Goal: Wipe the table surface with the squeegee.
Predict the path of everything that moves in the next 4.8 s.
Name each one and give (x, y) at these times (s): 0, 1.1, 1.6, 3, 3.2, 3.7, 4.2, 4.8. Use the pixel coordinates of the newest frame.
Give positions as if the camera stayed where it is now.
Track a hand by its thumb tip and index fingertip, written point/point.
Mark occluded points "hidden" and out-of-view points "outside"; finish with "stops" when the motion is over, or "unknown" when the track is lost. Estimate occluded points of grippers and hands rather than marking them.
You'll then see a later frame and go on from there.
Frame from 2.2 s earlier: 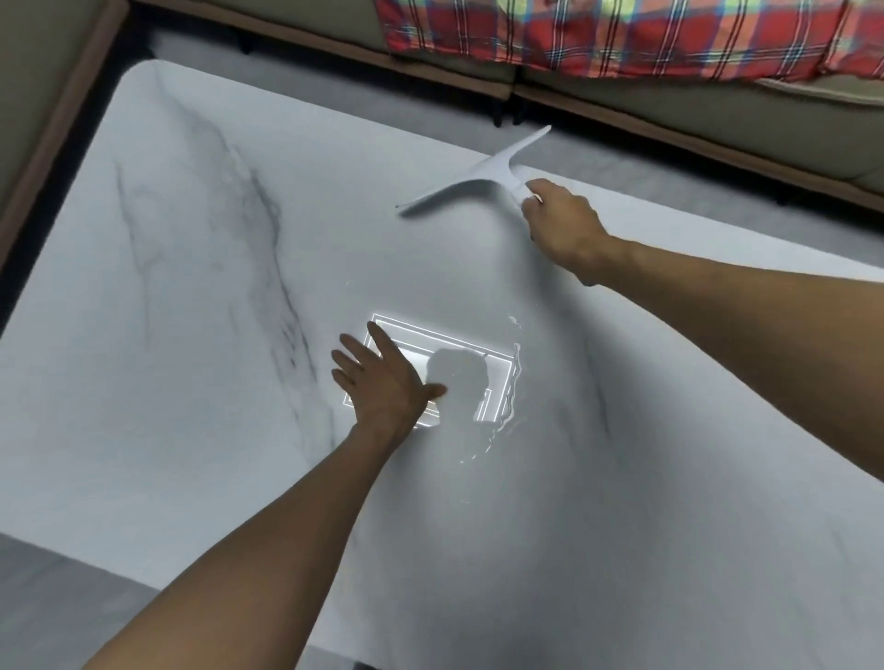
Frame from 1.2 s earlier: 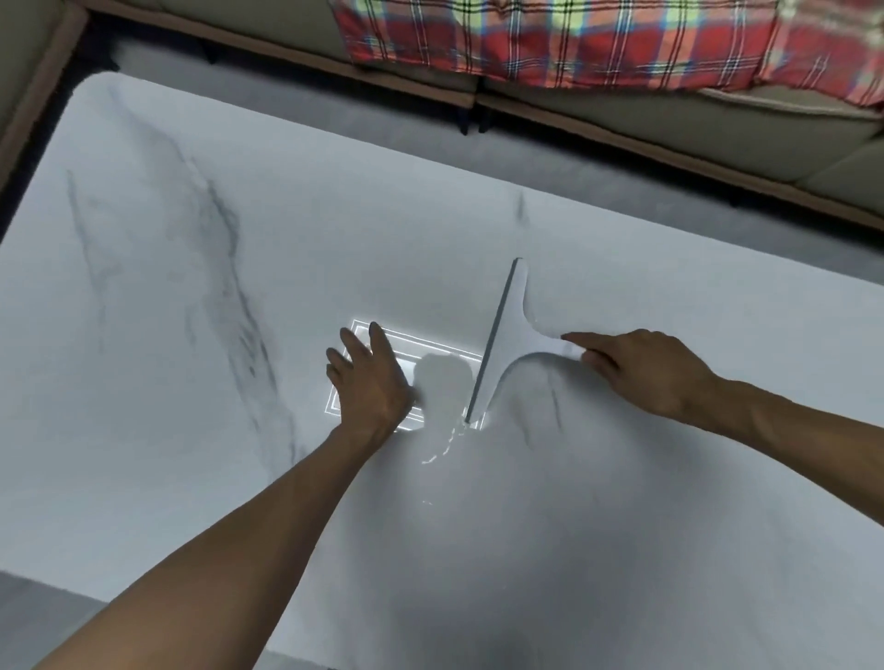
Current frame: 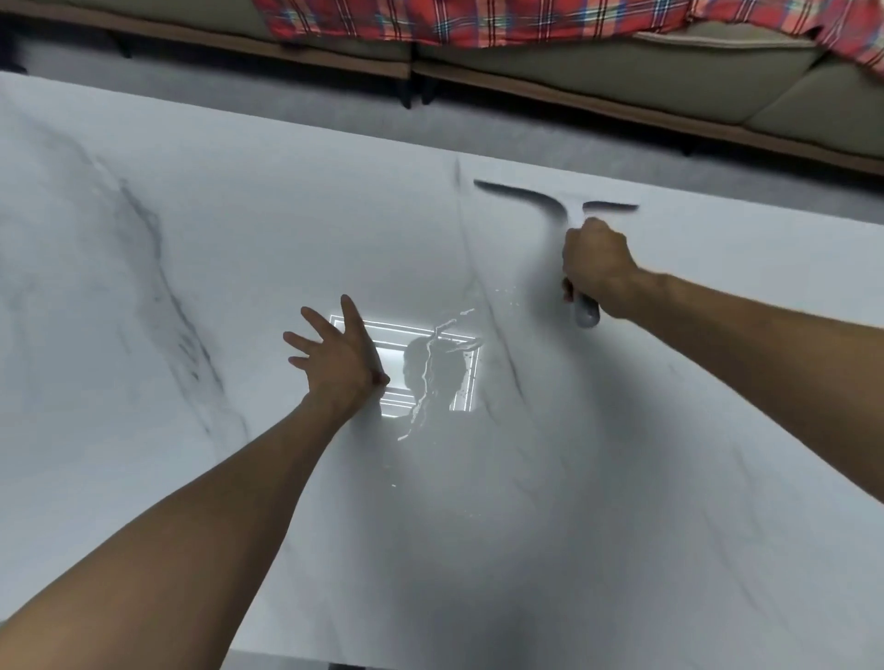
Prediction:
white squeegee: (572, 202) (583, 324) (463, 239) (408, 395) (494, 434) (416, 351) (428, 521) outside
left hand: (377, 371)/(341, 304) (364, 365)/(342, 341) (390, 385)/(349, 358) (338, 532)/(296, 515) (331, 517)/(290, 493) (277, 581)/(289, 591) (249, 614)/(275, 646) outside
right hand: (581, 246)/(571, 252) (600, 352)/(585, 348) (494, 280)/(473, 287) (477, 412)/(450, 391) (579, 444)/(540, 419) (449, 386)/(429, 380) (519, 534)/(481, 502) (284, 656)/(268, 629)

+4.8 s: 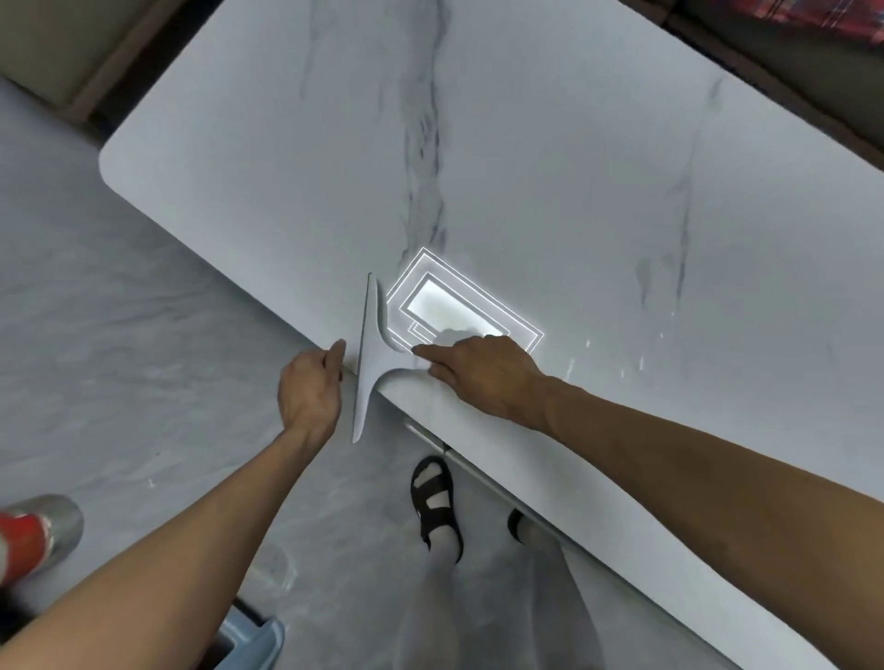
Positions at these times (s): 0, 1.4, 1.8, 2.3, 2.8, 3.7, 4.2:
white squeegee: (378, 358) (559, 468) (725, 458) (465, 388) (624, 286) (653, 399) (682, 448)
left hand: (330, 340)/(331, 382) (473, 416)/(468, 382) (534, 393)/(546, 393) (418, 368)/(400, 337) (515, 340)/(511, 326) (562, 445)/(552, 407) (517, 472)/(516, 440)
right hand: (431, 366)/(417, 350) (622, 477)/(593, 455) (828, 474)/(774, 443) (521, 373)/(497, 360) (699, 315)/(669, 298) (739, 423)/(708, 400) (774, 482)/(741, 452)

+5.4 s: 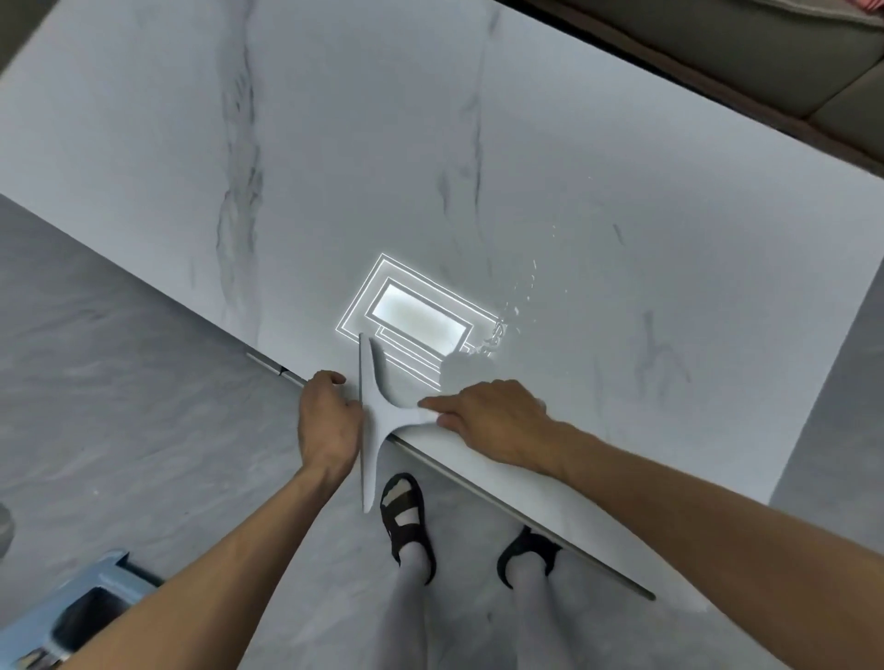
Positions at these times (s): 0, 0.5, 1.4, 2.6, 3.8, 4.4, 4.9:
white squeegee: (383, 417) (580, 370) (650, 400) (608, 294) (678, 234) (540, 64) (720, 161)
left hand: (345, 401)/(336, 377) (434, 418)/(430, 394) (465, 427)/(459, 403) (473, 299)/(461, 296) (525, 262)/(508, 253) (537, 277)/(476, 202) (541, 278)/(488, 198)
right hand: (441, 413)/(420, 398) (659, 373)/(632, 359) (724, 400)/(694, 385) (685, 299)/(657, 295) (762, 248)/(729, 231) (585, 77)/(562, 65) (787, 156)/(759, 142)

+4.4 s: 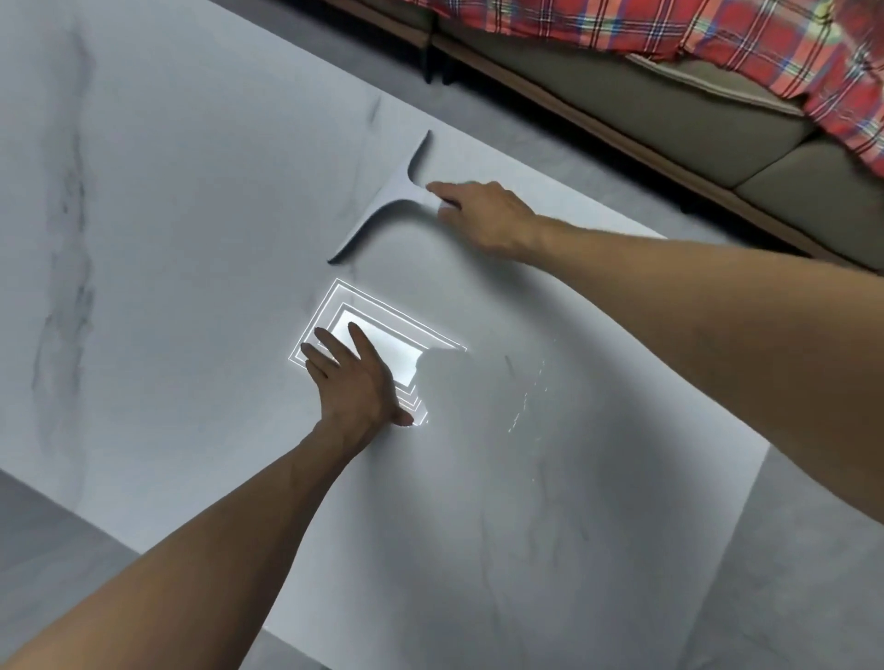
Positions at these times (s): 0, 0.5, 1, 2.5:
white squeegee: (399, 189) (600, 315) (575, 204) (817, 343)
left hand: (417, 416)/(347, 328) (421, 418)/(359, 325) (458, 424)/(421, 319) (456, 403)/(428, 372)
right hand: (450, 208)/(429, 186) (667, 325)/(641, 297) (627, 244)/(617, 216) (787, 415)/(809, 389)

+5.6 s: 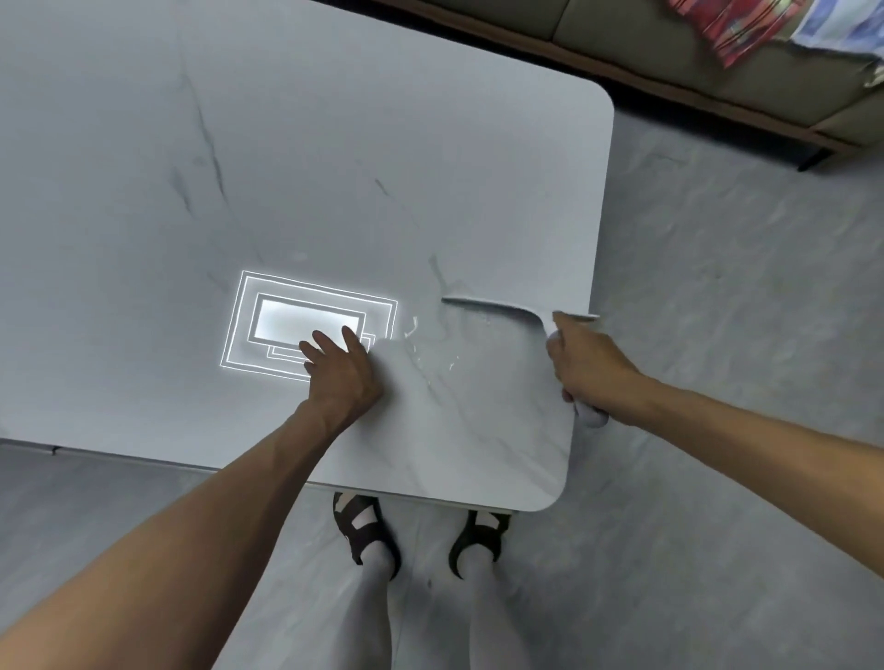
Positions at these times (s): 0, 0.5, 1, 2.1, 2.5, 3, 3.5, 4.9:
white squeegee: (541, 308) (497, 258) (442, 194) (375, 401) (486, 340) (373, 474) (538, 404) (429, 437)

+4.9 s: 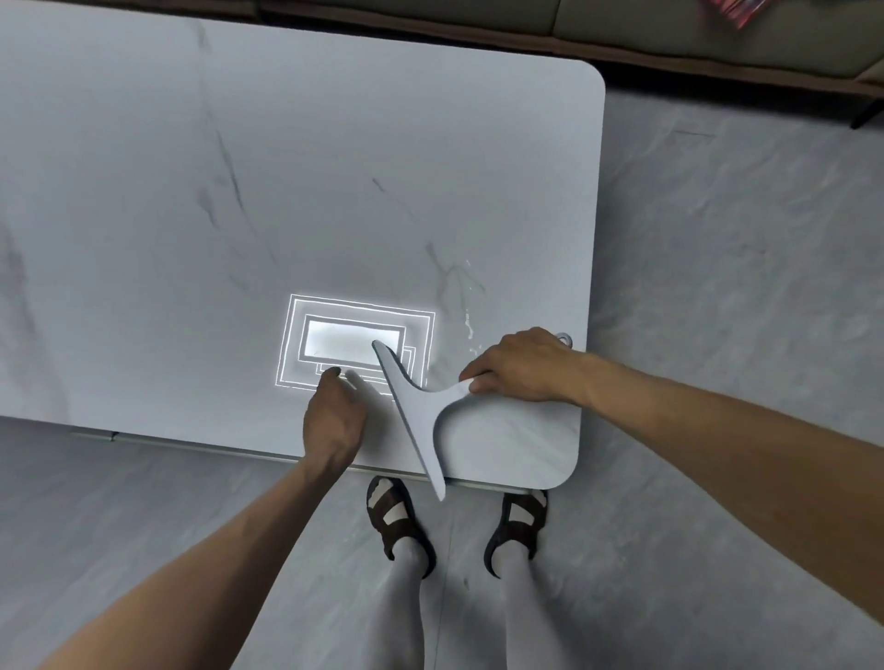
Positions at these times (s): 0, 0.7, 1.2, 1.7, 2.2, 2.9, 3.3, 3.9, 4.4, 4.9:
white squeegee: (421, 407) (573, 350) (660, 313) (477, 388) (437, 367) (647, 270) (585, 136) (564, 247) (495, 347) (553, 299)
left hand: (345, 380)/(339, 370) (463, 432)/(450, 406) (489, 376)/(483, 386) (375, 350)/(377, 387) (360, 352)/(351, 339) (464, 339)/(439, 313) (453, 361)/(447, 369) (447, 357)/(442, 371) (380, 333)/(375, 326) (401, 341)/(399, 329)
right hand: (472, 385)/(461, 381) (639, 339)/(624, 338) (719, 300)/(704, 300) (518, 353)/(506, 352) (481, 325)/(471, 328) (710, 261)/(702, 271) (615, 157)/(597, 176) (621, 275)/(598, 248) (540, 337)/(523, 328) (621, 288)/(613, 292)

